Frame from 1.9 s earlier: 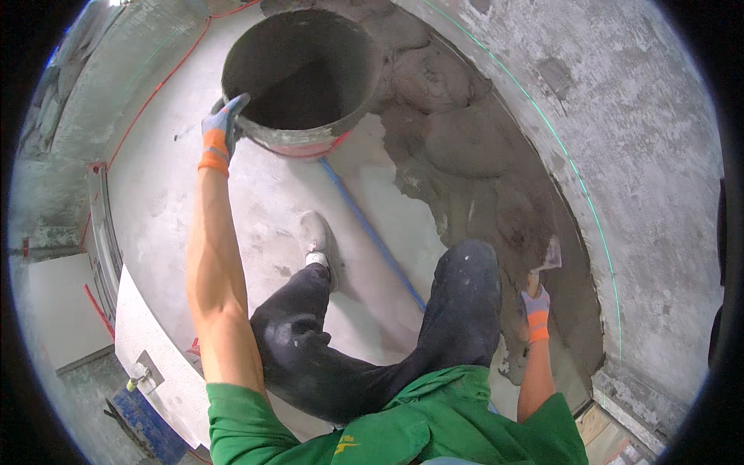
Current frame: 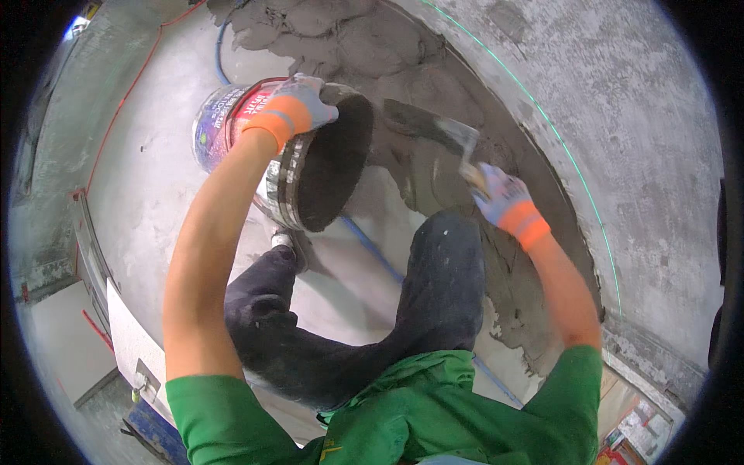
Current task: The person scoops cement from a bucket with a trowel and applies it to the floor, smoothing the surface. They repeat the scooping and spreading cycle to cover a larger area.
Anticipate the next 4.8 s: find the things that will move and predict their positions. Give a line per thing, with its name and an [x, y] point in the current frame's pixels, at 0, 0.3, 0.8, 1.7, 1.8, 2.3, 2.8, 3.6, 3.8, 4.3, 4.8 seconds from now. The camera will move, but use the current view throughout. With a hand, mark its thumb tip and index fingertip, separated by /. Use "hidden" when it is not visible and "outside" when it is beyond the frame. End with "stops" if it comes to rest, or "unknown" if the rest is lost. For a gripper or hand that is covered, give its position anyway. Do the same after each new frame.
printed plastic cement bucket: [285, 149] [284, 152] [282, 146] [296, 165] [294, 166] [291, 163] stops
wooden-handled metal trowel: [448, 134] [372, 142] [370, 153] [494, 168] [550, 163] [555, 166] [427, 143] [391, 189] [385, 195] [383, 203] [456, 213]
left hand: [328, 109]/[312, 88] [335, 122]/[320, 92] [335, 130]/[318, 83] [322, 145]/[279, 97] [321, 147]/[273, 105] [312, 160]/[271, 121] [322, 140]/[280, 99] [321, 151]/[277, 111] [316, 154]/[274, 113] stops
right hand: [479, 193]/[485, 167] [406, 167]/[403, 152] [383, 164]/[380, 156] [493, 237]/[494, 213] [519, 217]/[529, 197] [520, 201]/[537, 197] [449, 194]/[456, 170] [407, 221]/[419, 214] [405, 222]/[410, 217] [396, 235]/[399, 226] [459, 226]/[455, 231]

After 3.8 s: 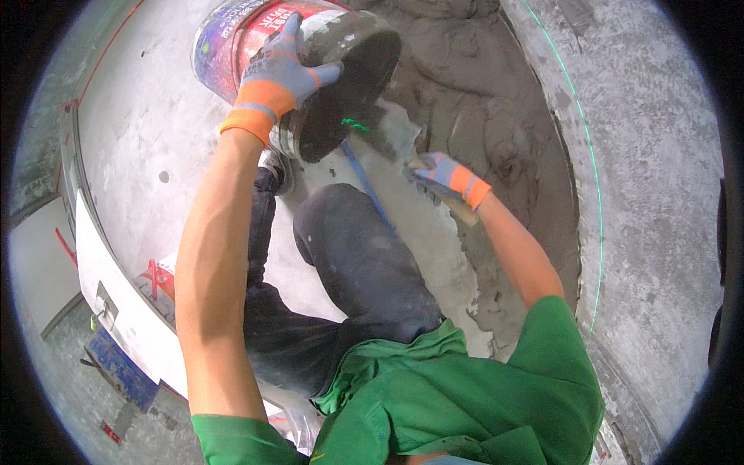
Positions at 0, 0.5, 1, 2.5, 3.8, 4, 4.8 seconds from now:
printed plastic cement bucket: [300, 72] [298, 71] [299, 67] [279, 48] [267, 43] [261, 41] [244, 49]
wooden-handled metal trowel: [395, 136] [391, 145] [466, 176] hidden [503, 91] outside [281, 117]
left hand: [334, 68]/[295, 16] [335, 71]/[298, 18] [330, 73]/[294, 21] [267, 22]/outside [237, 5]/outside outside [209, 45]/[189, 16]
right hand: [411, 170]/[417, 166] [397, 182]/[402, 173] [467, 190]/[460, 194] [303, 87]/[304, 80] [496, 158]/[509, 135] [408, 52]/[411, 36] [259, 110]/[256, 122]

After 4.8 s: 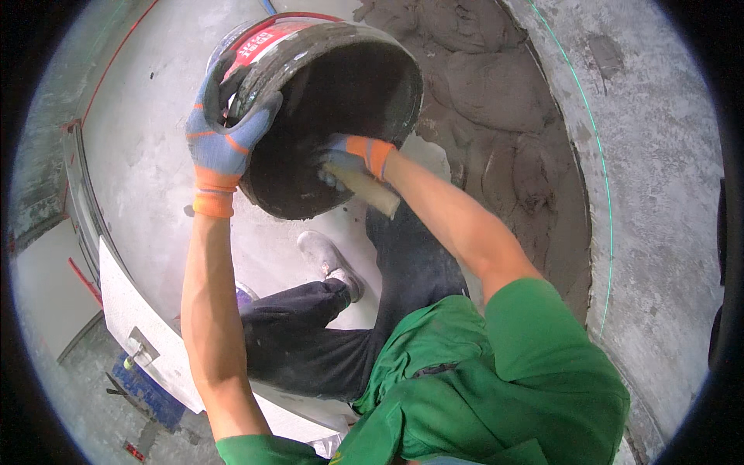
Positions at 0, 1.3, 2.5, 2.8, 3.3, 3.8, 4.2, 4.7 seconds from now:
printed plastic cement bucket: [316, 110] [291, 106] [298, 118] [293, 121] [282, 127] [291, 128] [293, 129] [291, 118]
wooden-handled metal trowel: [337, 169] [316, 104] [277, 104] [294, 113] [313, 99] [328, 88] [322, 88] [312, 87]
left hand: [272, 102]/[238, 57] [212, 117]/[205, 75] [226, 138]/[218, 89] [230, 93]/[231, 55] [243, 64]/[243, 15] [244, 85]/[233, 28] [231, 101]/[217, 42] [226, 80]/[218, 36]
right hand: [313, 161]/[310, 172] [299, 80]/[293, 86] [253, 144]/[253, 135] [310, 127]/[313, 123] [305, 60]/[299, 48] [325, 105]/[324, 99] [309, 105]/[311, 98] [339, 115]/[344, 109]

